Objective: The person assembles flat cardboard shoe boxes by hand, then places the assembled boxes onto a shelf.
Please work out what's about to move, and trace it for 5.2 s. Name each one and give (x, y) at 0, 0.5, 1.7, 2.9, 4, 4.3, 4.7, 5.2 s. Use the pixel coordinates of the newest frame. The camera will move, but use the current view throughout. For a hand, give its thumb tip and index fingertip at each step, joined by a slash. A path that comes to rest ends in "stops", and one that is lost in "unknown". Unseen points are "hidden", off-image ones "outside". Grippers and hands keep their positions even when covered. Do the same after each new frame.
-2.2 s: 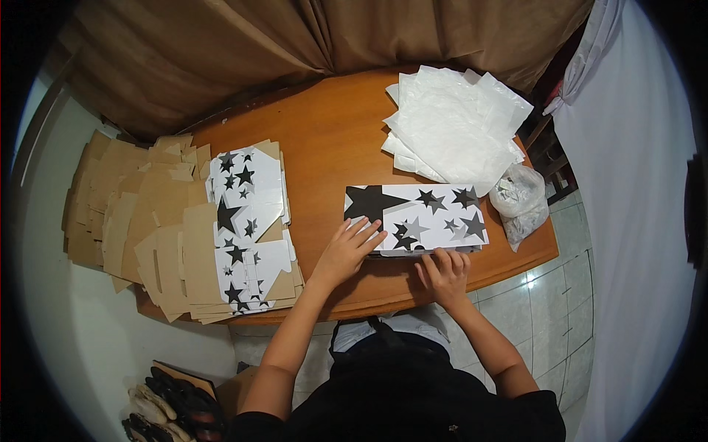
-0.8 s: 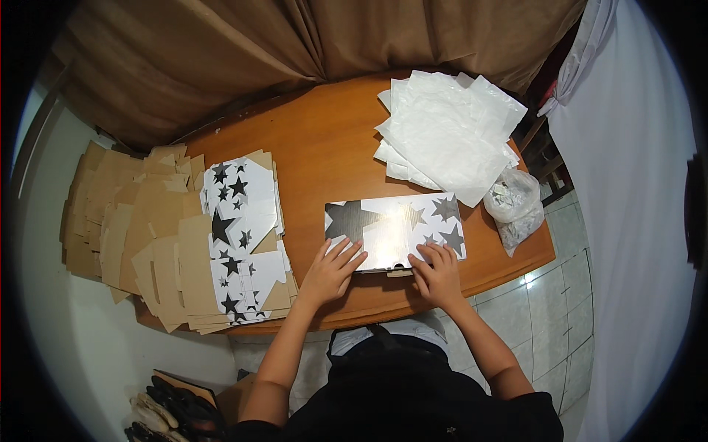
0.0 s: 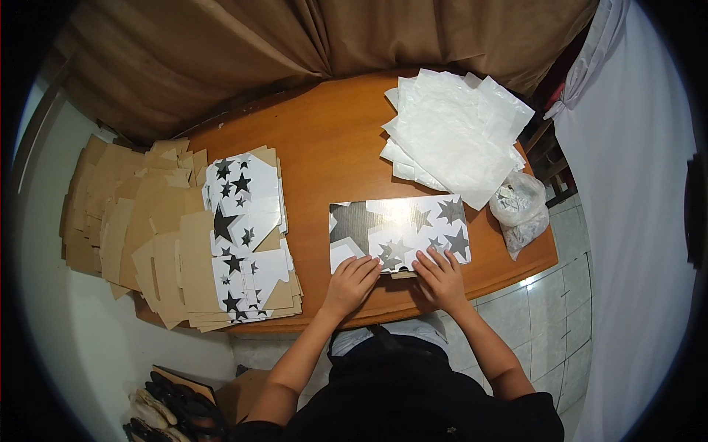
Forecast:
white shoe box with black stars: (399, 234) (402, 234) (401, 234) (371, 232) (367, 338) outside hidden hidden
left hand: (377, 278)/(380, 268) (395, 283)/(395, 275) (395, 276)/(397, 265) (345, 284)/(342, 270) (380, 362)/(360, 351) outside unknown
right hand: (423, 277)/(416, 264) (416, 283)/(410, 280) (416, 277)/(415, 270) (420, 271)/(415, 259) (420, 338)/(394, 340) (361, 409)/(315, 441) outside unknown

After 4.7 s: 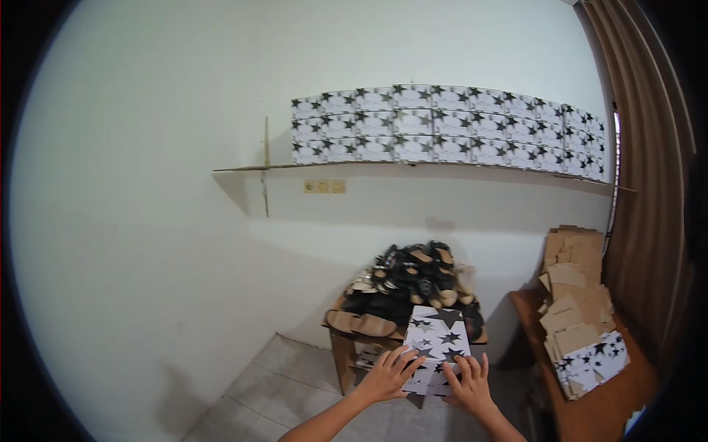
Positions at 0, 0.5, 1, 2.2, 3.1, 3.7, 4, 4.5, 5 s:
white shoe box with black stars: (436, 348) (273, 282) (246, 167) (279, 154) (285, 154) (281, 154) hidden hidden hidden
left hand: (406, 395)/(423, 356) (260, 322)/(260, 288) (236, 197)/(232, 168) (273, 175)/(262, 161) (279, 170)/(272, 159) (333, 270)/(339, 257) (370, 356)/(383, 344) (425, 438)/(442, 428) (496, 426)/(509, 415)
right hand: (443, 396)/(443, 367) (293, 324)/(276, 294) (263, 193)/(243, 169) (280, 172)/(283, 154) (284, 166)/(294, 155) (337, 272)/(348, 264) (379, 367)/(394, 366) outside (499, 431)/(514, 432)

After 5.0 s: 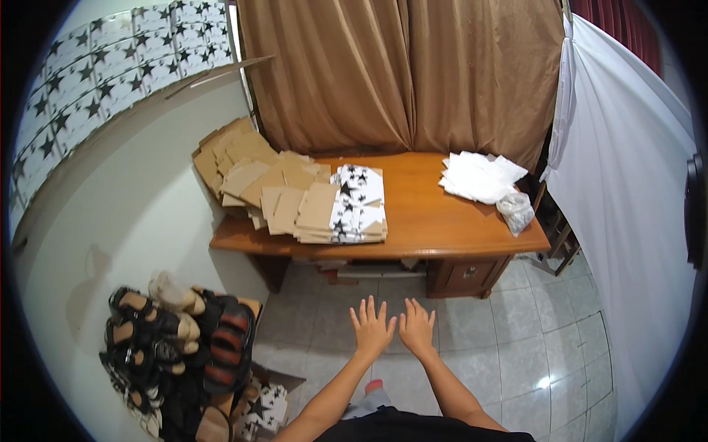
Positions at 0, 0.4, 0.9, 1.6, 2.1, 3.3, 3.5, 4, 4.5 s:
white shoe box with black stars: (347, 204) (347, 204) (350, 202) (348, 189) (350, 190) (434, 183) (436, 183) (445, 184) (438, 193)
left hand: (395, 320)/(384, 304) (383, 269)/(374, 255) (373, 249)/(365, 236) (370, 218)/(365, 219) (365, 209)/(365, 206) (433, 206)/(417, 201) (434, 204)/(420, 192) (427, 205)/(420, 207) (428, 214)/(420, 201)
right hand: (402, 317)/(409, 300) (391, 268)/(394, 256) (382, 235)/(384, 235) (363, 220)/(362, 217) (382, 221)/(385, 224) (453, 193)/(454, 194) (452, 194)/(453, 194) (461, 190)/(463, 190) (444, 198)/(449, 190)

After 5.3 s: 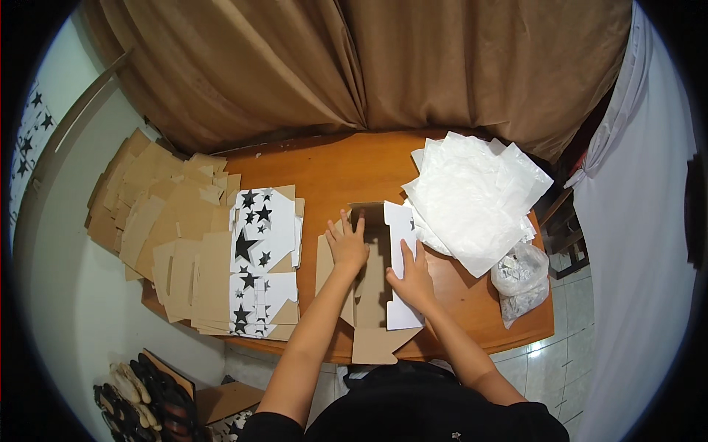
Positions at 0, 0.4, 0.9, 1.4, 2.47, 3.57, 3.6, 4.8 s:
white shoe box with black stars: (377, 274) (380, 273) (380, 275) (381, 267) (385, 267) (375, 274) (375, 275) (398, 269)
left hand: (365, 249)/(361, 211) (357, 244)/(358, 211) (352, 337)/(363, 321) (377, 320)/(375, 297) (392, 330)/(388, 289) (365, 254)/(367, 250) (365, 255)/(367, 251) (341, 293)/(345, 282)
right hand: (389, 273)/(405, 242) (387, 279)/(400, 247) (391, 278)/(402, 245) (390, 274)/(406, 239) (389, 280)/(409, 246) (380, 284)/(394, 249) (380, 285)/(393, 250) (440, 286)/(432, 276)

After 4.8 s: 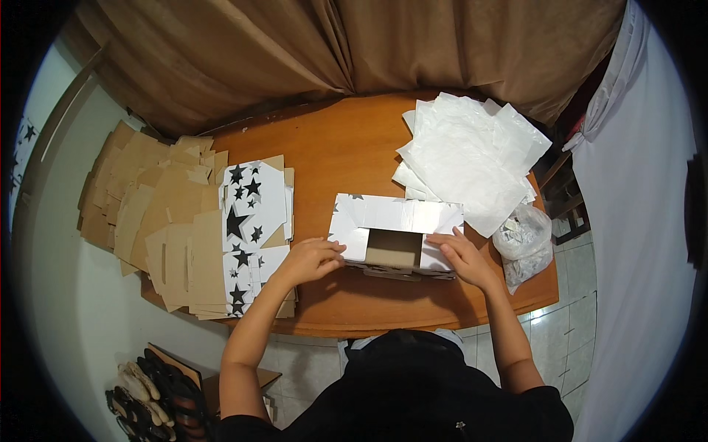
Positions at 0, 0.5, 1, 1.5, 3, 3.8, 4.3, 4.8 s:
white shoe box with black stars: (395, 235) (398, 233) (398, 234) (390, 237) (366, 226) (353, 232) (347, 244) (385, 249)
left hand: (337, 265)/(341, 253) (368, 263)/(369, 237) (370, 263)/(369, 234) (329, 203)/(331, 210) (366, 264)/(357, 237) (366, 271)/(352, 245) (305, 254)/(289, 233) (320, 250)/(314, 249)
right hand: (441, 251)/(431, 241) (416, 270)/(415, 248) (416, 267)/(418, 240) (456, 206)/(436, 215) (389, 196)/(391, 176) (379, 216)/(368, 200) (351, 205)/(347, 204) (375, 160)/(380, 156)

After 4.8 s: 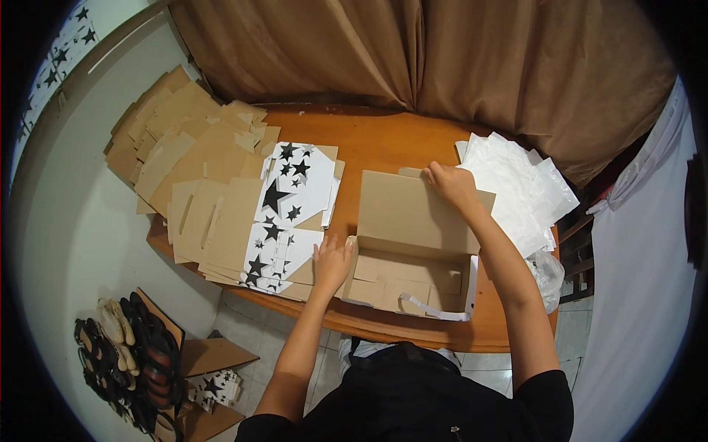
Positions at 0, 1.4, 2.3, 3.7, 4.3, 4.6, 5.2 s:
white shoe box with black stars: (413, 260) (417, 244) (418, 243) (423, 242) (418, 247) (406, 257) (408, 251)
left hand: (350, 246)/(342, 245) (359, 232)/(352, 229) (355, 295)/(367, 283) (371, 300)/(364, 274) (352, 281)/(342, 283) (330, 268)/(321, 270) (330, 264)/(323, 266)
right hand: (426, 176)/(431, 174) (409, 284)/(413, 286) (456, 306)/(455, 296) (369, 230)/(368, 230) (362, 233)/(364, 234) (377, 239)/(371, 233) (466, 301)/(459, 292)

